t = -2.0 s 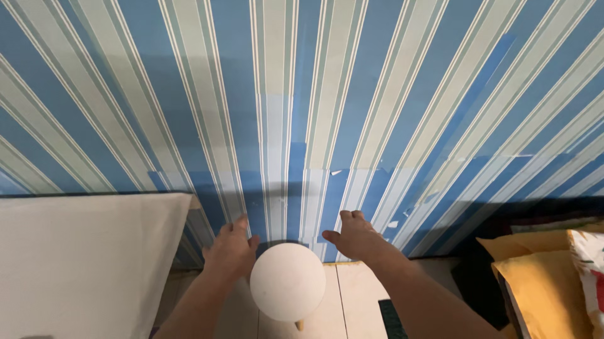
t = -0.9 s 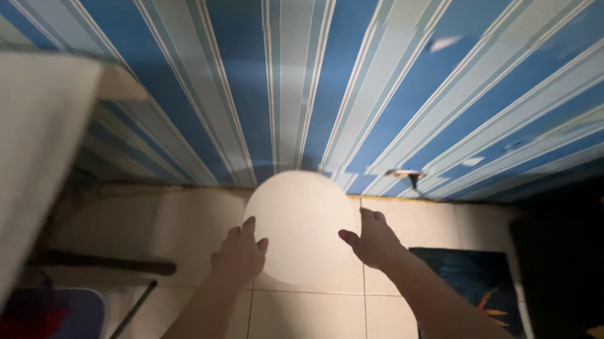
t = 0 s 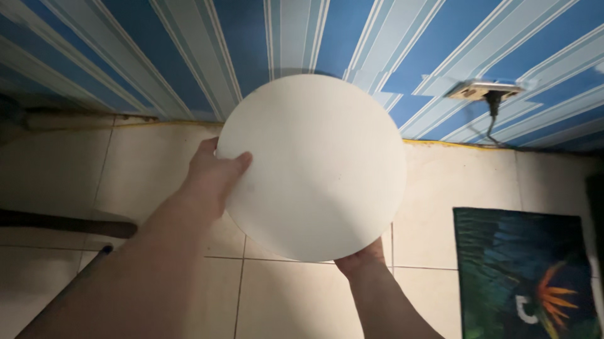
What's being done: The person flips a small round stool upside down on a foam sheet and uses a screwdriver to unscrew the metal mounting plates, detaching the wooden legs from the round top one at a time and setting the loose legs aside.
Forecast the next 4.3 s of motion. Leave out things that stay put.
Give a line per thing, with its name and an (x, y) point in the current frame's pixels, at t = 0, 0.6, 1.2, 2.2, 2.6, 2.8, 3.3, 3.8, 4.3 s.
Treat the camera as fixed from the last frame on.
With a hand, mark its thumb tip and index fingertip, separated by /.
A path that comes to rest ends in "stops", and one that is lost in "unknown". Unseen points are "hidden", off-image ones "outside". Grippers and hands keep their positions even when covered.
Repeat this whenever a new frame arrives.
small round stool with three wooden legs: (311, 168) (322, 209) hidden hidden hidden hidden hidden hidden hidden
left hand: (249, 155)/(229, 141) (224, 166)/(214, 151) unknown
right hand: (364, 191)/(346, 175) (382, 193)/(354, 172) unknown

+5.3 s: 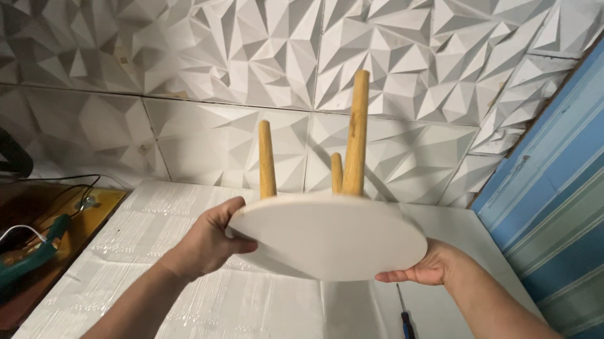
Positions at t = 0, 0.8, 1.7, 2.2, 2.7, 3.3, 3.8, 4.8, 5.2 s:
small round stool with three wooden legs: (327, 235) (307, 264) (299, 279) (308, 283) (310, 270) stops
screwdriver with blue and black handle: (385, 319) (385, 319) (385, 319) (385, 319) (385, 319) (418, 322) (383, 310) (333, 230) (338, 214)
left hand: (258, 247)/(251, 232) (242, 274)/(249, 250) (248, 284)/(245, 261) (264, 271)/(262, 249) (242, 309)/(237, 282) (270, 320)/(256, 292) (265, 321)/(256, 295) (291, 291)/(288, 276) (288, 283)/(284, 266)
right hand: (383, 241)/(370, 244) (363, 265)/(359, 263) (351, 307)/(367, 301) (349, 337)/(368, 328) outside outside/(425, 334) outside/(409, 338) (352, 263)/(354, 249) (351, 246)/(353, 238)

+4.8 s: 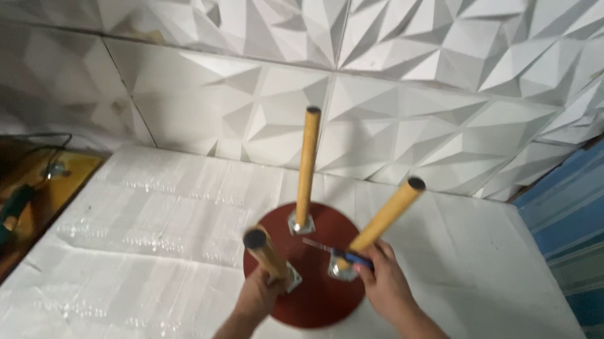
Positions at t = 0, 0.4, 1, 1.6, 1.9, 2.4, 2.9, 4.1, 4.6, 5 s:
screwdriver with blue and black handle: (340, 253) (349, 245) (302, 243) (291, 250) (283, 251) (271, 247) (283, 250) (268, 262) stops
left hand: (284, 282)/(282, 265) (281, 279)/(278, 257) (270, 305)/(270, 268) (273, 322)/(275, 277) (274, 322)/(275, 277) (273, 322)/(276, 276) (272, 327)/(275, 278) (271, 332)/(274, 284) stops
right hand: (357, 264)/(361, 248) (358, 251)/(363, 239) (336, 252)/(336, 240) (328, 262)/(325, 253) (325, 261)/(313, 256) (315, 252)/(296, 247) (317, 257)/(312, 245) (299, 274)/(305, 264) (299, 277)/(297, 261) (313, 276)/(294, 271)

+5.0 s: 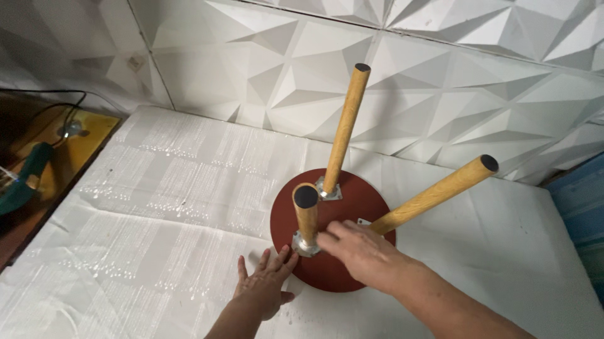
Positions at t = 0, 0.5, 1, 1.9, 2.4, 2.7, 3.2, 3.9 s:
screwdriver with blue and black handle: (323, 244) (331, 237) (328, 244) (326, 242) (328, 243) (337, 243) (334, 244) (330, 240)
right hand: (339, 249)/(321, 244) (322, 245)/(329, 232) (324, 254)/(326, 242) (325, 252)/(320, 237) (333, 247)/(325, 235) (328, 249)/(332, 235) stops

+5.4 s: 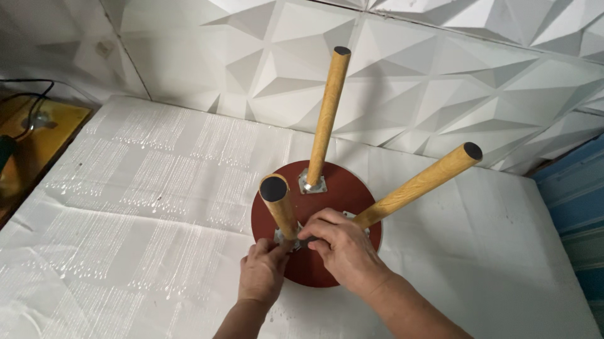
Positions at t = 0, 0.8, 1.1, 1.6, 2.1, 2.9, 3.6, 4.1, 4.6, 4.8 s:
screwdriver with blue and black handle: (307, 240) (306, 239) hidden hidden hidden (337, 260) (329, 266) (328, 261) stops
left hand: (285, 259)/(290, 244) (265, 290)/(273, 252) (263, 289)/(273, 253) (261, 290)/(273, 254) (259, 290)/(272, 254) (290, 260)/(295, 249) (292, 253)/(286, 247) (288, 256)/(280, 250) (282, 249)/(277, 251) (284, 249)/(277, 249)
right hand: (312, 244)/(305, 233) (309, 242)/(316, 234) (319, 245)/(304, 233) (322, 252)/(310, 238) (321, 248)/(320, 237) (348, 264)/(354, 268) (340, 268)/(342, 277) stops

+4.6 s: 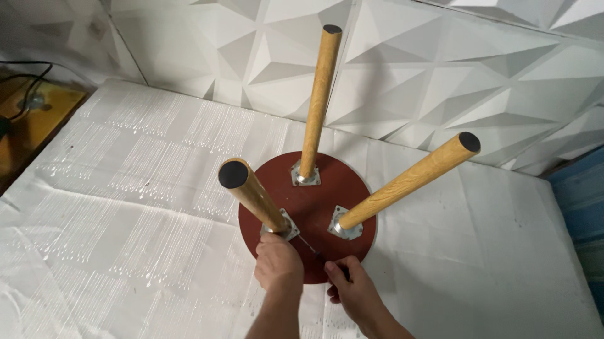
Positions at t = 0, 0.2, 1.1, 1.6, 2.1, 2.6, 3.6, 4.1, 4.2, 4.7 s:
small round stool with three wooden legs: (308, 218) (308, 218) (308, 218) (308, 218) (308, 218) (308, 218) (308, 218) (313, 221) (314, 219) (336, 210)
screwdriver with blue and black handle: (321, 259) (323, 255) (319, 260) (318, 260) (329, 264) (342, 283) (320, 272) (363, 279) (369, 281) (376, 263)
left hand: (276, 242)/(271, 245) (277, 243)/(271, 243) (276, 236)/(272, 243) (278, 242)/(272, 241) (232, 237)/(226, 238) (203, 237)/(198, 230) (268, 244)/(270, 195) (296, 238)/(303, 215) (307, 238)/(310, 218) (351, 239)/(357, 214)
right hand: (328, 261)/(331, 272) (332, 261)/(334, 271) (325, 269)/(330, 275) (324, 270)/(329, 275) (334, 277)/(339, 281) (347, 295)/(357, 298) (330, 284)/(338, 266) (374, 291)/(383, 283) (381, 292)/(390, 284) (387, 276)/(391, 259)

